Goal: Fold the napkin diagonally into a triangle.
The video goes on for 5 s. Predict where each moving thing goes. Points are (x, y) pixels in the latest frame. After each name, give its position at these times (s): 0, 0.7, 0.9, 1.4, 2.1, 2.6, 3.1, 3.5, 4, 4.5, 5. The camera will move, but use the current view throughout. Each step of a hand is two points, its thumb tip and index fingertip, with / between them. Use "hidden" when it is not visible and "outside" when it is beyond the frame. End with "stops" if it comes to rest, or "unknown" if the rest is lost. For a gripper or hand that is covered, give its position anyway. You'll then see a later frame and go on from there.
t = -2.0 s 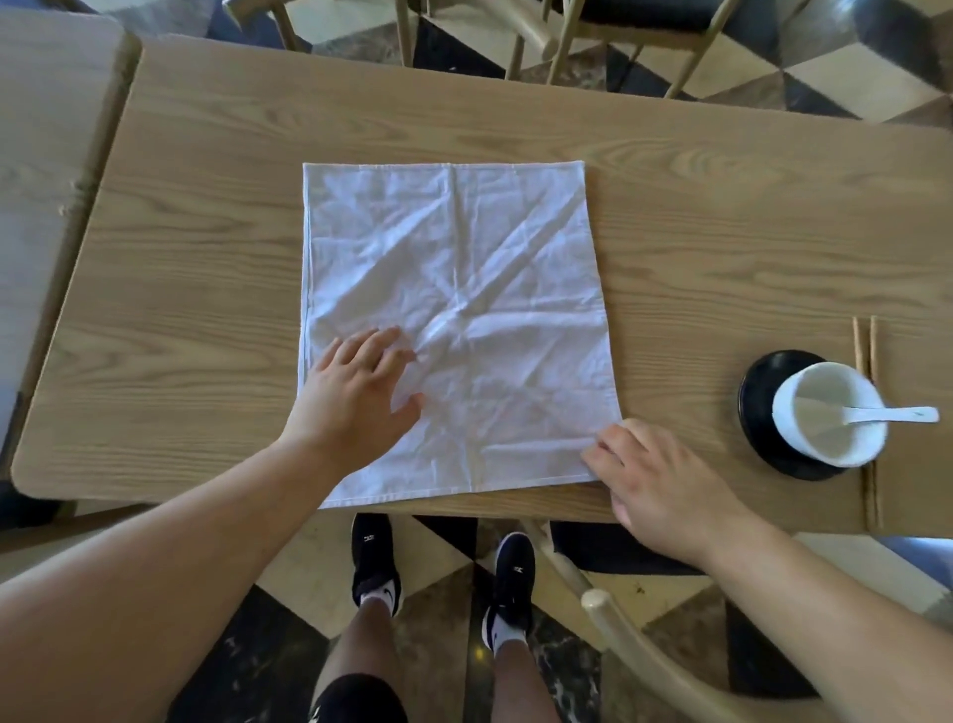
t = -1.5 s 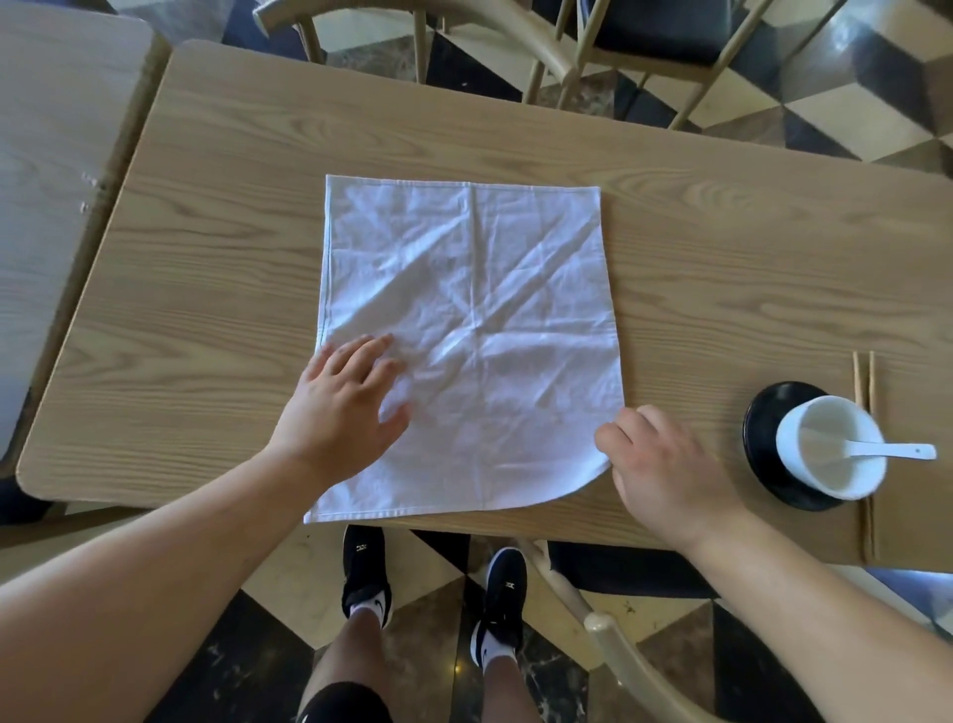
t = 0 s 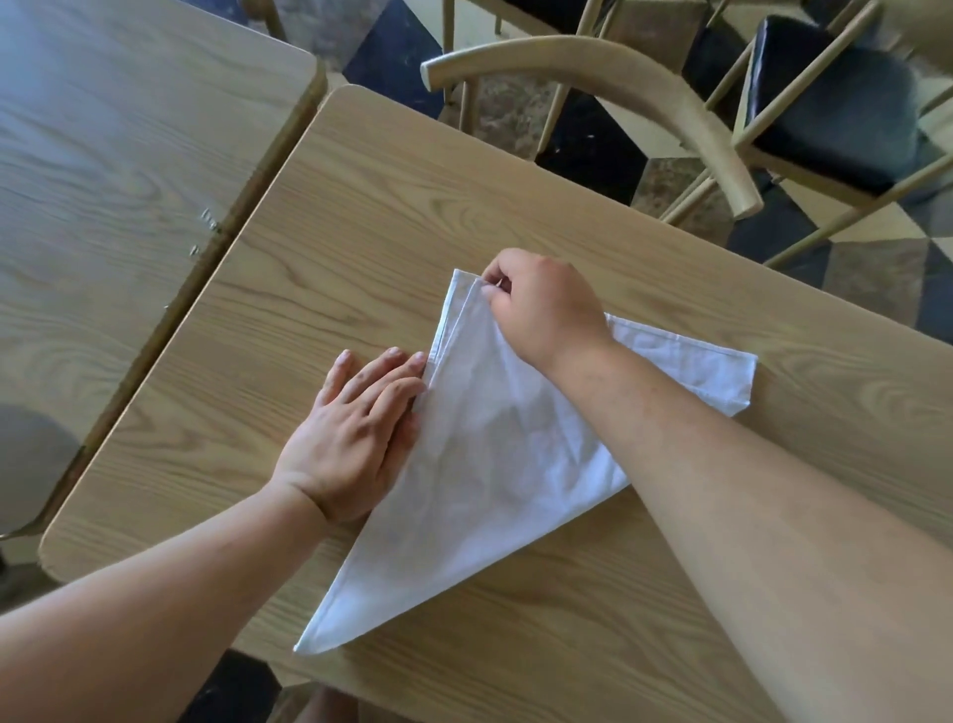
white cloth napkin: (499, 432) (492, 423) (493, 426) (502, 408) (507, 460) (541, 469) (526, 472) (522, 475) (536, 472) (576, 455) (568, 456)
left hand: (412, 411)/(416, 386) (418, 419)/(416, 371) (418, 424)/(419, 379) (422, 432)/(421, 380) (422, 439)/(426, 379) (590, 403)/(606, 370) (614, 437)/(626, 401) (630, 395)/(607, 389) (641, 386)/(613, 369) (594, 456)/(584, 429) (468, 526)/(456, 457)
right hand: (494, 283)/(486, 286) (462, 256)/(465, 263) (459, 262)/(478, 260) (613, 383)/(629, 363) (707, 541)/(717, 542) (724, 551)/(735, 555) (743, 527)/(745, 545) (774, 535)/(758, 532) (784, 523)/(772, 526) (757, 540)/(775, 557) (784, 543)/(797, 552)

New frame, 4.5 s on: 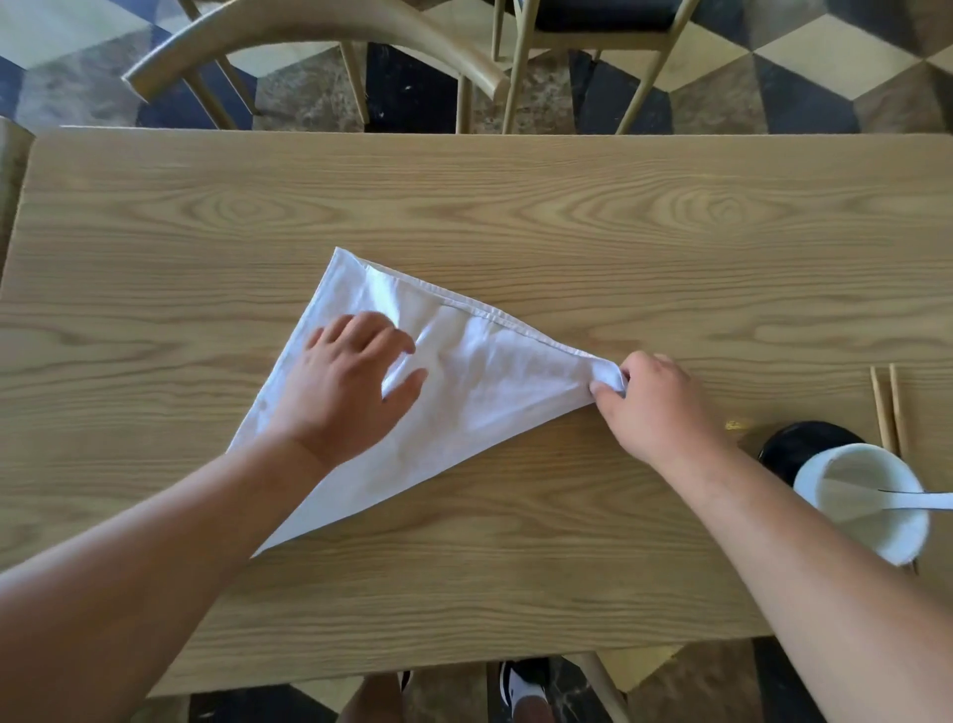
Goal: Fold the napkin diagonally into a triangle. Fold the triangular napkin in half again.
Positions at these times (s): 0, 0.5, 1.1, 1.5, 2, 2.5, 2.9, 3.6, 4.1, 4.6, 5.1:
white cloth napkin: (424, 380) (410, 387) (372, 369) (397, 394) (435, 377) (439, 378) (376, 393) (359, 406) (361, 411) (396, 414) (407, 414)
left hand: (416, 372)/(401, 352) (314, 485)/(290, 431) (463, 447)/(456, 384) (273, 502)/(249, 431) (219, 506)/(181, 443) (225, 509)/(180, 443) (222, 508)/(181, 442) (225, 517)/(180, 442) (196, 501)/(184, 442) (307, 481)/(315, 428) (336, 465)/(358, 429)
right hand: (602, 380)/(625, 387) (627, 372)/(643, 374) (555, 390)/(573, 340) (565, 384)/(581, 333) (610, 363)/(632, 318) (657, 355)/(661, 348) (419, 413)/(409, 392) (275, 520)/(260, 524) (281, 524)/(275, 537) (403, 572)/(401, 561) (448, 498)/(427, 498)

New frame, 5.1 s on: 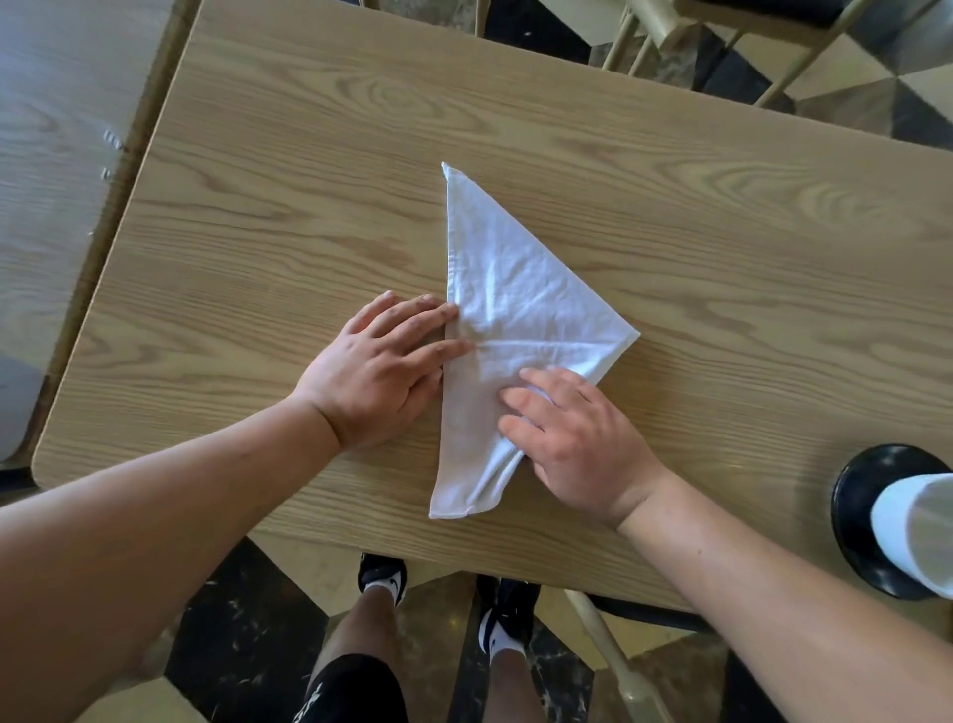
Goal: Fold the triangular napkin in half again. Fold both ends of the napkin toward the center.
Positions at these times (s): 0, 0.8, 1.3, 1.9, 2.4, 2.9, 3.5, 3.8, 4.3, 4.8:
white cloth napkin: (514, 335) (508, 282) (508, 265) (506, 254) (489, 311) (475, 325) (544, 355) (538, 371) (532, 338) (530, 314)
left hand: (437, 366)/(461, 339) (433, 364)/(446, 320) (432, 359)/(442, 311) (434, 363)/(442, 314) (462, 313)/(466, 259) (417, 303)/(398, 276) (521, 419)/(510, 434) (454, 392)/(493, 360) (526, 370)/(477, 367) (518, 295)/(486, 342)
right hand: (536, 424)/(512, 420) (515, 246)/(510, 247) (499, 195)/(504, 205) (523, 277)/(532, 244) (469, 373)/(450, 337) (556, 313)/(577, 258) (499, 456)/(510, 389) (545, 452)/(525, 413) (539, 321)/(557, 338) (533, 325)/(546, 302)

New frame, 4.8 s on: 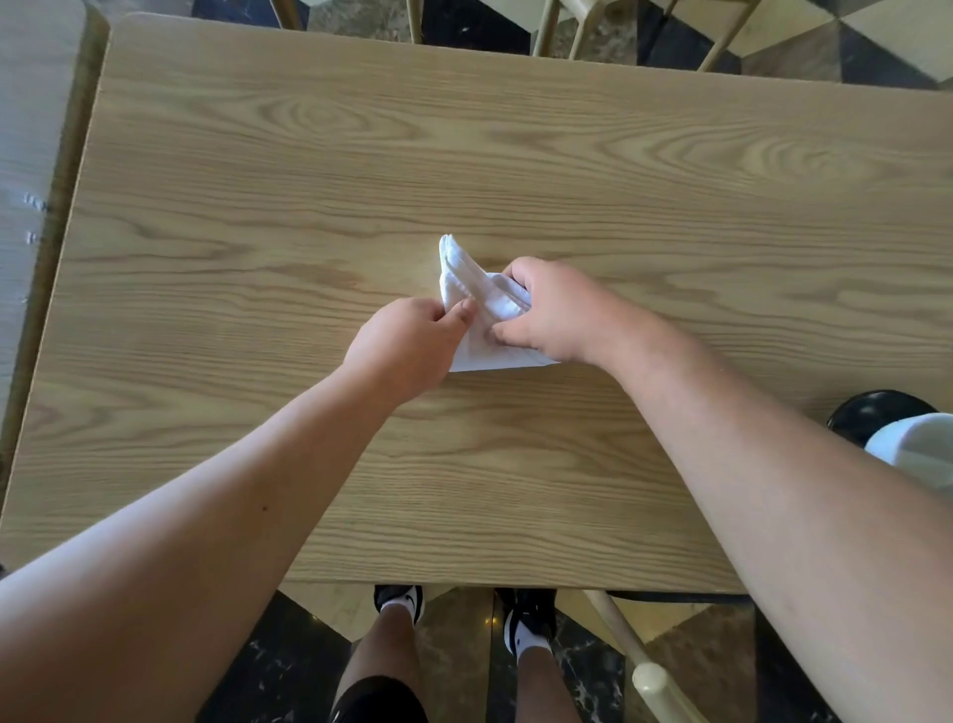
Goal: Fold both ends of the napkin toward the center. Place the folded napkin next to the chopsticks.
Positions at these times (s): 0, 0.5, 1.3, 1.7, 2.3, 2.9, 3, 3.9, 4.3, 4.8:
white cloth napkin: (484, 316) (485, 316) (489, 360) (492, 351) (486, 351) (492, 347) (489, 348) (492, 349) (509, 382) (748, 352)
left hand: (469, 299)/(445, 351) (483, 289)/(465, 287) (468, 337)/(467, 311) (473, 300)/(460, 305) (489, 335)/(495, 285) (472, 306)/(465, 256) (472, 307)/(465, 257) (485, 327)/(465, 287) (484, 386)/(460, 362) (762, 406)/(727, 423)
right hand: (487, 327)/(499, 301) (502, 346)/(491, 324) (524, 380)/(547, 365) (545, 354)/(546, 343) (495, 361)/(518, 306) (522, 354)/(545, 299) (523, 355)/(545, 301) (521, 355)/(541, 303) (550, 376)/(585, 378) (762, 344)/(748, 340)

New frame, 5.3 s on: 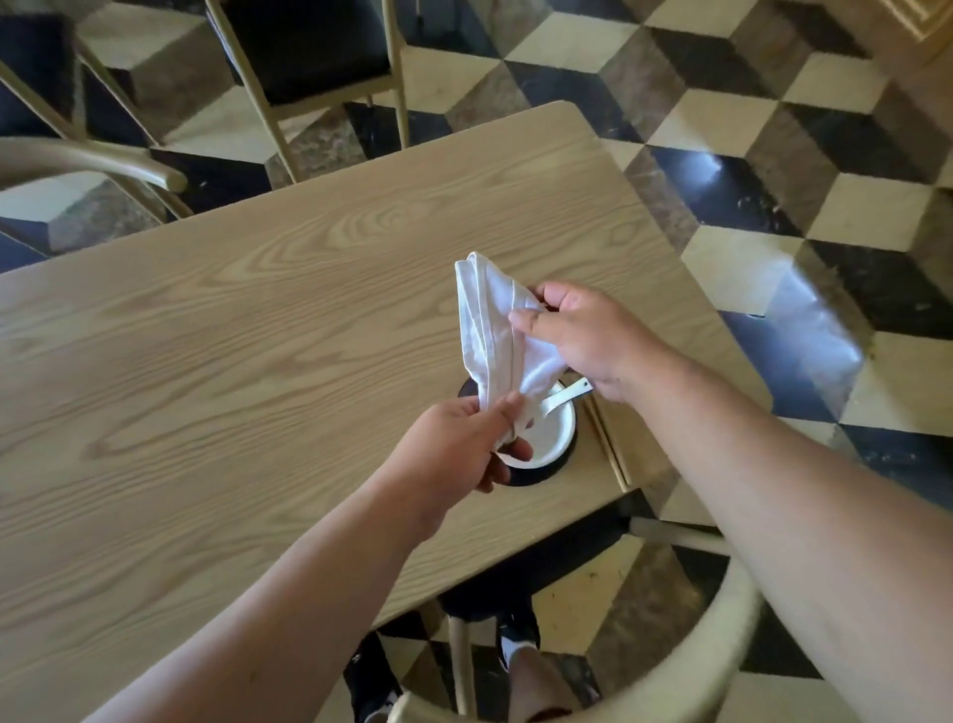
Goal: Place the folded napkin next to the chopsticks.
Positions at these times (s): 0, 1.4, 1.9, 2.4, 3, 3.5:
white cloth napkin: (503, 343) (662, 353) (641, 342) (639, 342) (620, 326) (681, 339)
left hand: (517, 395)/(525, 424) (687, 405)/(662, 417) (681, 455)/(670, 391) (694, 468)/(664, 398) (695, 461)/(672, 393) (717, 400)/(689, 369)
right hand: (513, 319)/(504, 318) (679, 343)/(682, 339) (656, 364)/(651, 329) (613, 371)/(620, 319) (624, 334)/(623, 285) (717, 342)/(712, 299)

